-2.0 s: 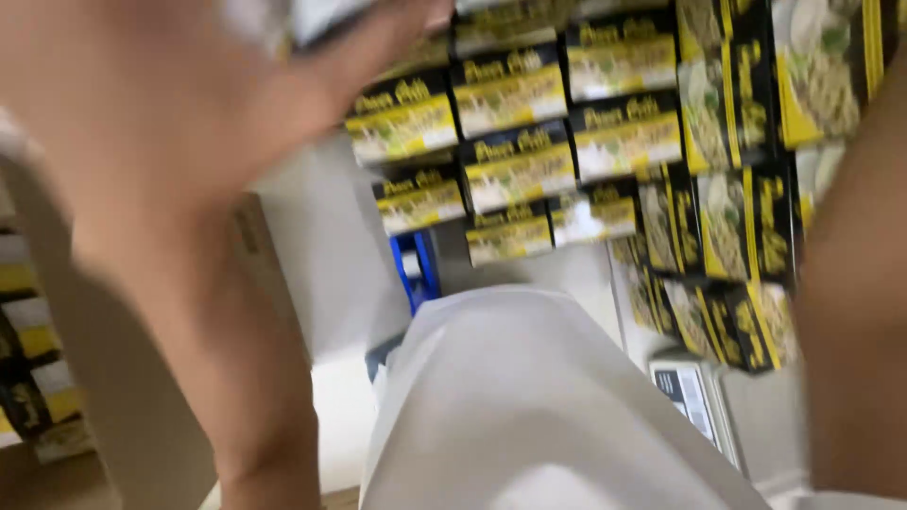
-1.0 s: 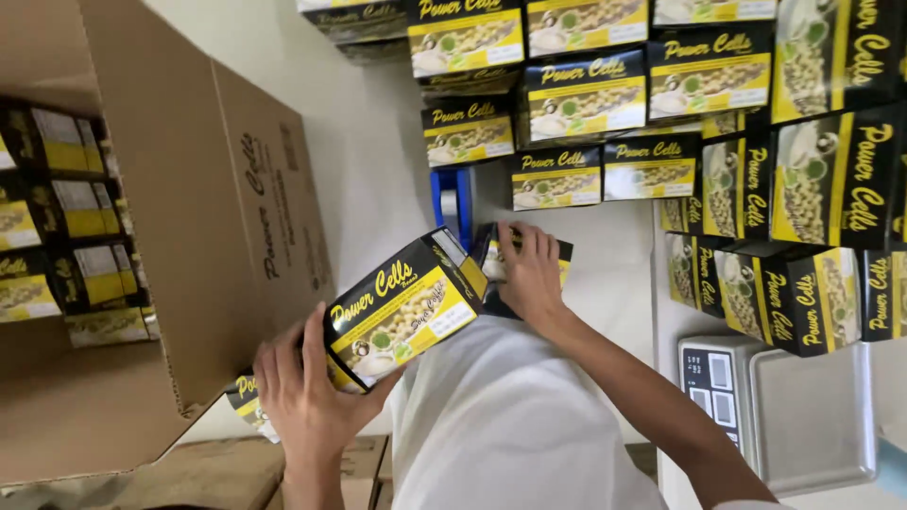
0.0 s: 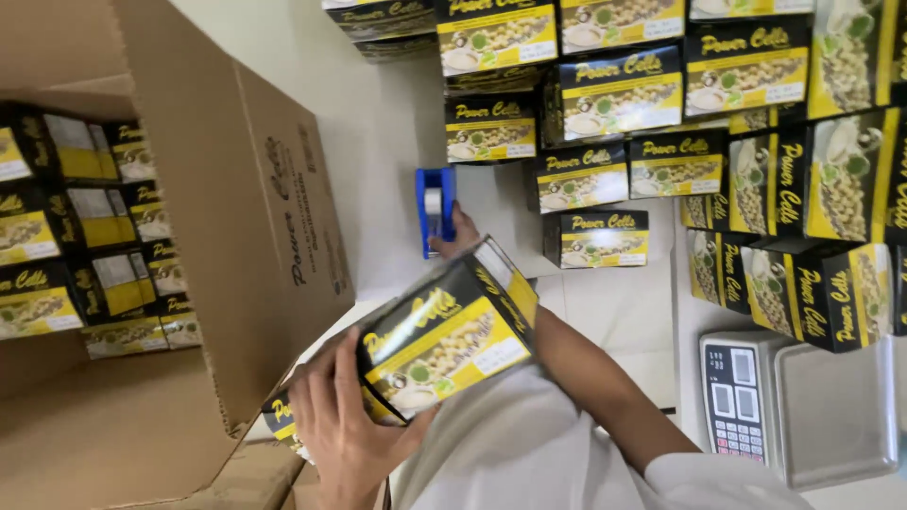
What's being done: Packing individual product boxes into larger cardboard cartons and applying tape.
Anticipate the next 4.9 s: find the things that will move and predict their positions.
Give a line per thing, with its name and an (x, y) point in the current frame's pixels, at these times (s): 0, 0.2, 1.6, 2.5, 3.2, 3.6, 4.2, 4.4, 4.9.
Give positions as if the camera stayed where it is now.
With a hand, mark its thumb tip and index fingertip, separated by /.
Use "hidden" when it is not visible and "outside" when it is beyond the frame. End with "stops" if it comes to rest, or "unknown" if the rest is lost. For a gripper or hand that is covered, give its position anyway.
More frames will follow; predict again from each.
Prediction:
blue tape dispenser: (435, 210) (397, 210) stops
black and yellow Power Cells box: (446, 333) (451, 341) (444, 338) (488, 223) (511, 186) stops
black and yellow Power Cells box: (295, 411) (289, 412) (302, 394) (397, 313) (567, 255) (618, 218) (535, 290) (522, 295) (507, 102)
black and yellow Power Cells box: (601, 239) (601, 239) (601, 239) (601, 239) (616, 244) (745, 237) (668, 247) (661, 266) (659, 223)
left hand: (434, 389)/(350, 332) (435, 399)/(355, 339) (441, 396)/(371, 329) (469, 329)/(394, 250) (635, 312)/(626, 210) (685, 260)/(690, 161) (590, 322)/(583, 247) (574, 326)/(563, 252) (562, 180)/(543, 82)
right hand: (434, 232)/(453, 203) (423, 227)/(426, 202) (489, 147)/(492, 124) (517, 254)/(489, 196) (587, 269)/(678, 239) (691, 270)/(841, 223) (627, 284)/(743, 224) (619, 299)/(728, 242) (611, 261)/(741, 202)

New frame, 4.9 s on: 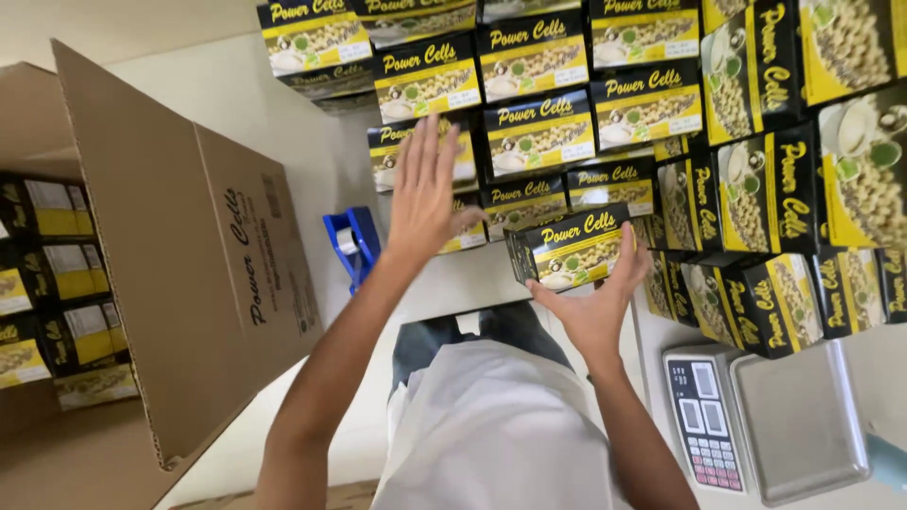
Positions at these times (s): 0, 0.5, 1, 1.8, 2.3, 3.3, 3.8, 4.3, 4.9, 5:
black and yellow Power Cells box: (577, 249) (553, 233) (538, 199) stops
black and yellow Power Cells box: hidden hidden hidden outside outside outside outside (452, 72) (443, 72) (447, 55)
black and yellow Power Cells box: hidden hidden hidden outside outside outside outside (646, 35) (588, 71) (588, 71)
left hand: (480, 217)/(446, 136) (446, 209)/(430, 153) (459, 218)/(428, 150) outside outside outside outside (442, 146)/outside (468, 122)/(431, 17) (469, 84)/outside
right hand: (531, 287)/(632, 227) (507, 271)/(605, 209) (494, 236)/(608, 200) (529, 17)/outside outside outside outside (696, 124)/outside outside outside

